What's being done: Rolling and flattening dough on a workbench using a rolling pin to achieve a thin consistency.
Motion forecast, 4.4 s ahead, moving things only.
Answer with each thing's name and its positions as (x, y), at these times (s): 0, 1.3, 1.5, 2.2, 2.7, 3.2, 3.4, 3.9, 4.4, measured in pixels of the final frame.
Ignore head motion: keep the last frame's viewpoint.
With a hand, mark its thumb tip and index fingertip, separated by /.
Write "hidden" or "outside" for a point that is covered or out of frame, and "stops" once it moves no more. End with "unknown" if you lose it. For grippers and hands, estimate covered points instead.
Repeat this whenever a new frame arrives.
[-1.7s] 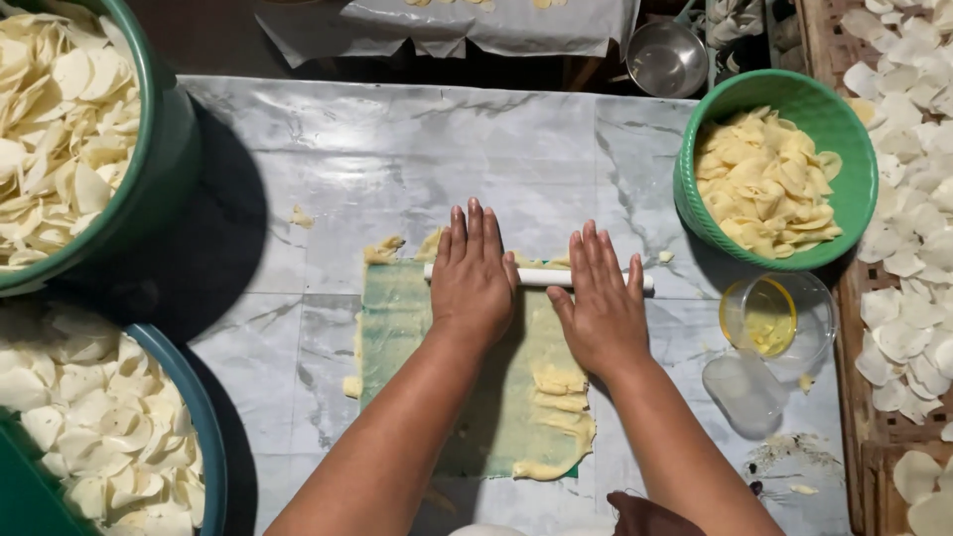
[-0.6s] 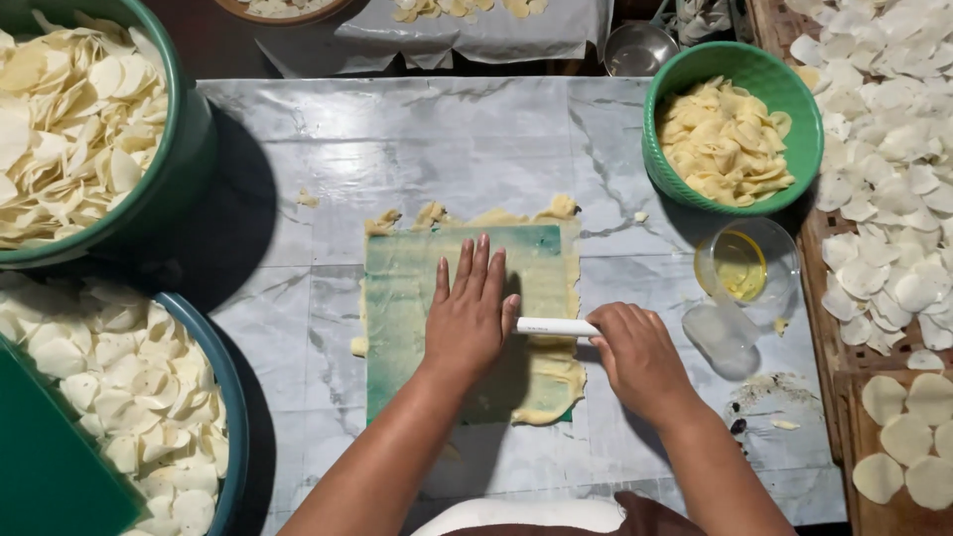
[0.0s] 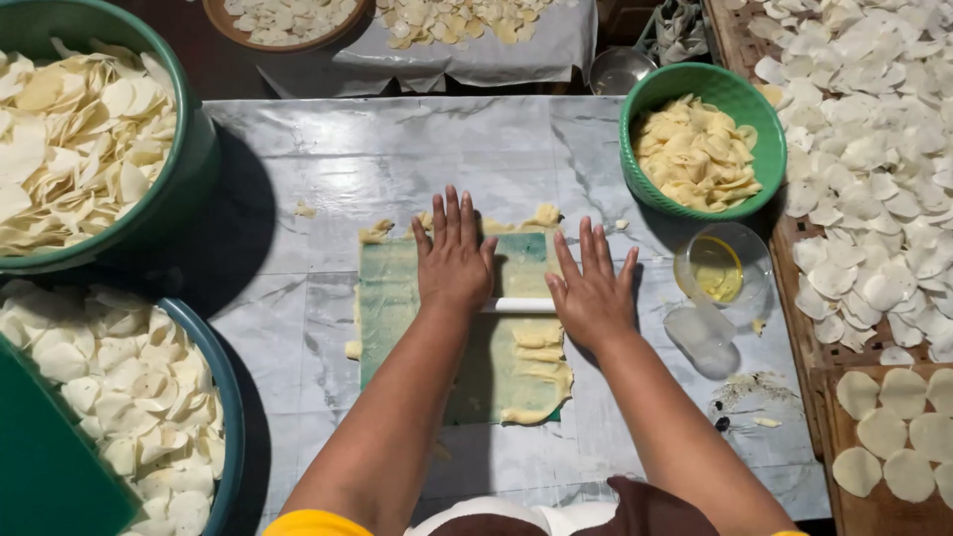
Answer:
white rolling pin: (524, 305) (522, 247) (518, 234) (520, 319) (522, 327) (529, 326) (530, 336) (528, 316) (529, 295)
left hand: (496, 237)/(467, 196) (481, 194)/(462, 151) (472, 151)/(448, 107) (475, 319)/(466, 282) (483, 301)/(463, 263) (485, 295)/(472, 258) (488, 302)/(480, 257) (489, 261)/(467, 215) (484, 259)/(465, 216)
right hand: (544, 274)/(555, 236) (518, 192)/(542, 151) (523, 157)/(552, 113) (572, 332)/(558, 312) (549, 318)/(570, 278) (590, 342)/(565, 322) (571, 349)/(567, 326) (551, 275)/(572, 238) (541, 262)/(560, 222)

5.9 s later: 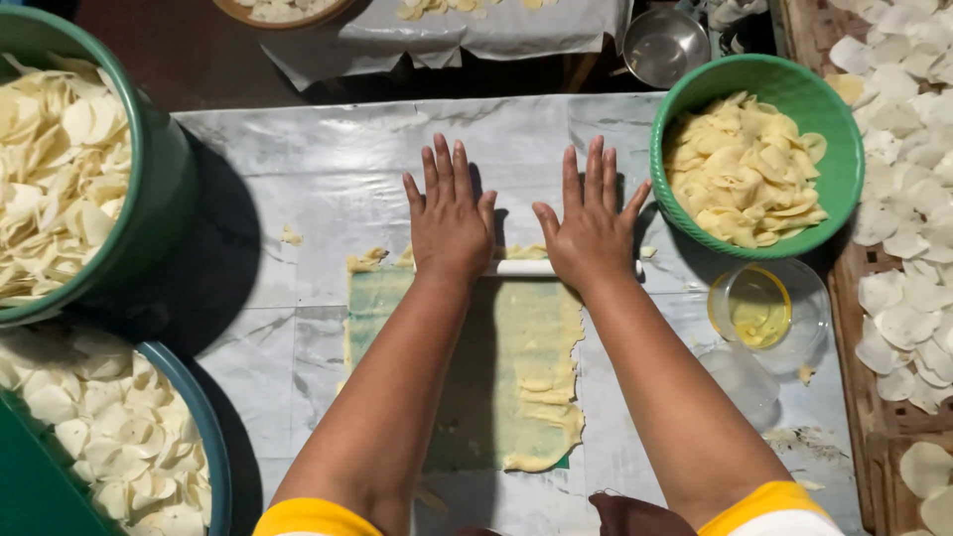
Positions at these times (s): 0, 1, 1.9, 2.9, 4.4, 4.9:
white rolling pin: (530, 268) (533, 393) (544, 396) (546, 429) (551, 375) (555, 394)
left hand: (494, 190)/(459, 145) (482, 374)/(462, 321) (489, 375)/(473, 325) (490, 413)/(470, 365) (487, 331)/(476, 321) (497, 373)/(477, 326)
right hand: (533, 204)/(569, 150) (559, 412)/(568, 358) (592, 405)/(577, 383) (583, 410)/(598, 361) (603, 388)/(581, 368) (599, 370)/(602, 354)

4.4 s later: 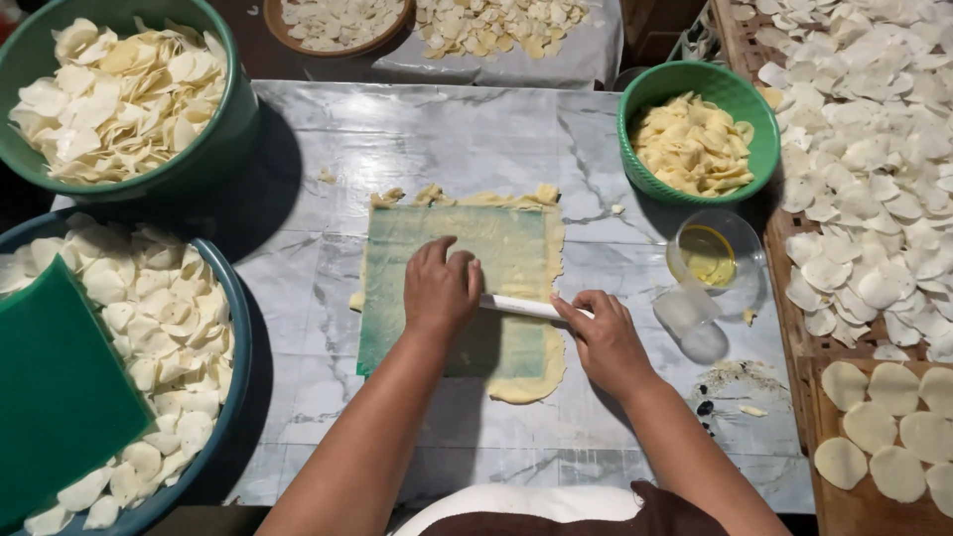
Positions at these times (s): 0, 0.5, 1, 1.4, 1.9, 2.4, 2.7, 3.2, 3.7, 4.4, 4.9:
white rolling pin: (529, 308) (531, 324) (526, 326) (531, 340) (528, 374) (545, 365) (540, 356) (485, 358) (486, 350) (486, 342) (399, 362)
frosted plastic cup: (689, 322) (689, 322) (689, 322) (692, 315) (700, 339) stops
left hand: (477, 264)/(469, 260) (482, 301)/(469, 260) (479, 277)/(462, 237) (480, 282)/(453, 243) (480, 356)/(468, 313) (418, 426)/(403, 387) (442, 451)/(441, 427) (502, 416)/(510, 401) (499, 425)/(505, 420) (365, 361)/(363, 337) (307, 337)/(299, 309)
right hand: (572, 324)/(555, 305) (569, 306)/(573, 297) (560, 285)/(572, 250) (572, 289)/(594, 257) (566, 365)/(573, 324) (596, 411)/(593, 384) (582, 405)/(582, 383) (539, 384)/(536, 362) (536, 371)/(529, 348) (532, 367)/(529, 348) (448, 375)/(447, 355)

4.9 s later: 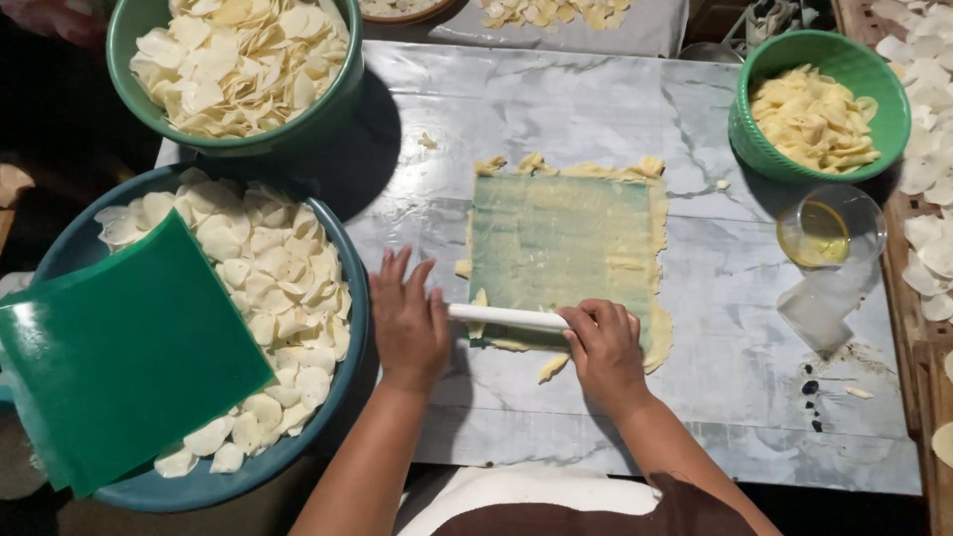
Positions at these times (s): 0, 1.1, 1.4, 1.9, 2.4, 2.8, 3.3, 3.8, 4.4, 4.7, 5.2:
white rolling pin: (524, 319) (505, 348) (516, 313) (504, 288) (505, 303) (503, 342) (506, 288) (505, 253) (517, 232) (511, 220) (519, 194)
left hand: (439, 290)/(434, 261) (463, 351)/(448, 306) (453, 305)/(460, 291) (466, 259)/(452, 224) (458, 252)/(444, 214) (449, 352)/(447, 318) (469, 285)/(451, 255) (464, 189)/(444, 164) (473, 164)/(451, 134) (462, 177)/(444, 147) (480, 131)/(459, 103)
right hand: (563, 334)/(561, 316) (547, 366)/(545, 325) (553, 333)/(551, 311) (524, 277)/(548, 242) (539, 269)/(558, 233) (547, 353)/(539, 329) (528, 292)/(552, 253) (516, 203)/(541, 179) (487, 194)/(508, 161) (508, 201)/(523, 162) (521, 152)/(541, 116)

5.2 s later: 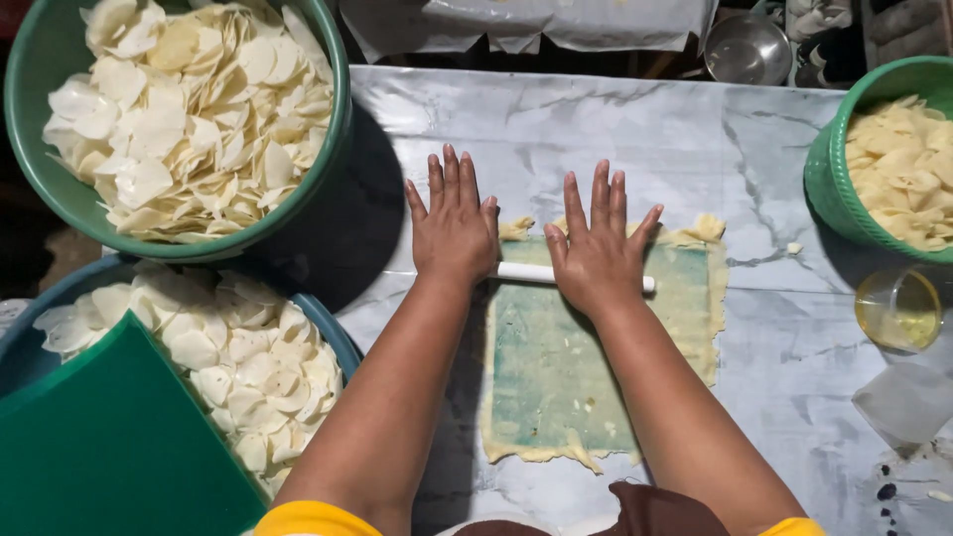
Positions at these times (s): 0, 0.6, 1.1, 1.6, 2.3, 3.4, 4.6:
white rolling pin: (543, 274) (540, 246) (538, 278) (537, 296) (525, 323) (541, 436) (626, 382)
left hand: (495, 198)/(466, 159) (498, 192)/(479, 148) (487, 256)/(462, 211) (483, 232)/(455, 186) (463, 292)/(443, 251) (485, 461)/(467, 410) (570, 392)/(574, 354)
right hand: (545, 226)/(568, 178) (558, 215)/(581, 169) (556, 284)/(585, 234) (579, 240)/(605, 197) (562, 299)/(583, 255) (609, 467)/(607, 416) (679, 419)/(701, 370)

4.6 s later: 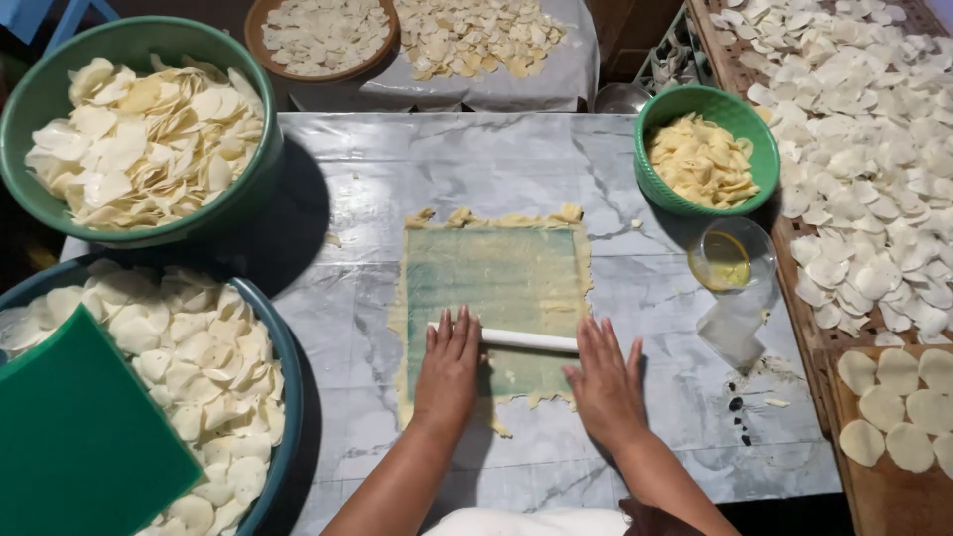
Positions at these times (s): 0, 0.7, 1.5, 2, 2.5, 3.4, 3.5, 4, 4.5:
white rolling pin: (521, 339) (533, 290) (522, 250) (521, 227) (518, 219) (519, 360) (526, 377) (556, 368) (662, 325)
left hand: (478, 355)/(475, 317) (491, 262)/(469, 226) (498, 245)/(477, 208) (493, 173)/(474, 143) (388, 247)/(377, 215) (489, 365)/(461, 324) (486, 398)/(467, 355) (431, 356)/(417, 318) (412, 333)/(388, 298)
right hand: (568, 367)/(580, 322) (565, 267)/(581, 231) (533, 253)/(549, 212) (528, 176)/(544, 140) (535, 224)/(533, 211) (545, 363)/(557, 318) (551, 390)/(558, 347) (592, 405)/(585, 379) (715, 334)/(747, 304)

